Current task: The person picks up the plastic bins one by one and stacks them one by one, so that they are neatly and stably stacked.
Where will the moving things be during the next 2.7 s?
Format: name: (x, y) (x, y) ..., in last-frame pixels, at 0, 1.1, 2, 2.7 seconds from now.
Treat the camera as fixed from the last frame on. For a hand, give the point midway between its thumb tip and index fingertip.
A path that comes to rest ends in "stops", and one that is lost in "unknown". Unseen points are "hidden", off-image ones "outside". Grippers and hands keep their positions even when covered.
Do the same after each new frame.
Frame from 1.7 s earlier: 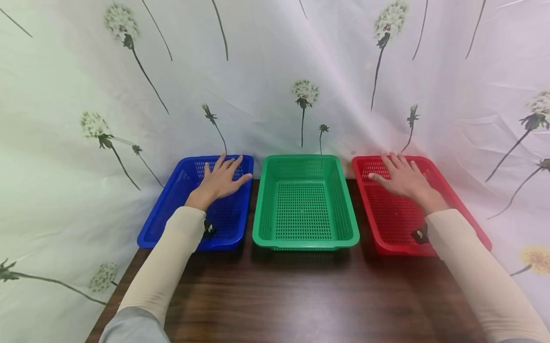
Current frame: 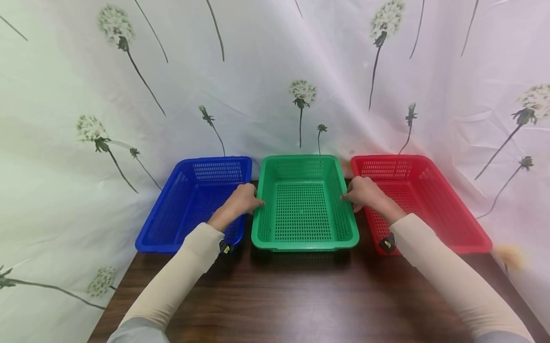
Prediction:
green plastic basket: (304, 202) (308, 199) (320, 187) (353, 174)
left hand: (251, 204) (253, 200) (259, 184) (287, 162)
right hand: (333, 199) (337, 193) (356, 180) (391, 163)

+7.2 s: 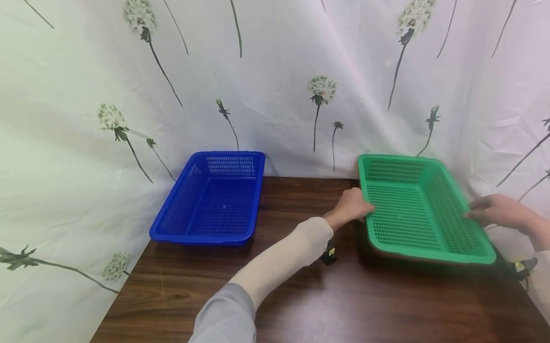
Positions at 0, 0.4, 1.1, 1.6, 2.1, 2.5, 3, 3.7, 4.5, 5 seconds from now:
green plastic basket: (417, 209) (400, 207) (376, 204) (364, 202) (352, 200) (349, 200) (366, 204) stops
red plastic basket: (419, 261) (403, 260) (378, 255) (364, 254) (353, 250) (350, 250) (365, 261) stops
left hand: (361, 208) (341, 207) (314, 202) (299, 200) (288, 201) (285, 199) (265, 185) (207, 175) (178, 176) (170, 178)
right hand: (458, 211) (437, 212) (406, 210) (389, 208) (375, 203) (372, 203) (361, 174) (290, 158) (246, 171) (241, 185)

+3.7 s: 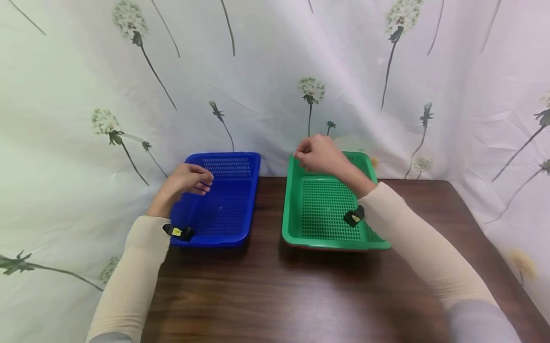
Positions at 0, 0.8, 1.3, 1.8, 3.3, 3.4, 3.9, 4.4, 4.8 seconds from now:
blue plastic basket: (212, 200) (212, 200) (211, 198) (212, 198) (216, 190) (218, 188) (228, 179) (241, 172) (255, 169)
left hand: (202, 176) (173, 178) (166, 180) (164, 188) (161, 180) (162, 179) (171, 170) (182, 160) (195, 154)
right hand: (283, 158) (240, 171) (236, 186) (240, 191) (247, 176) (248, 173) (261, 160) (276, 152) (293, 149)

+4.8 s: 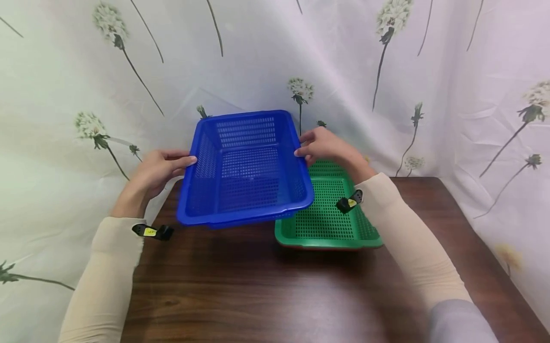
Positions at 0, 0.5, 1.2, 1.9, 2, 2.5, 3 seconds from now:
blue plastic basket: (246, 169) (273, 169) (311, 178) (328, 182) (329, 184) (327, 197) hidden
left hand: (186, 155) (209, 152) (246, 159) (265, 164) (266, 167) (269, 180) unknown
right hand: (285, 149) (313, 150) (352, 159) (366, 171) (366, 173) (362, 185) unknown

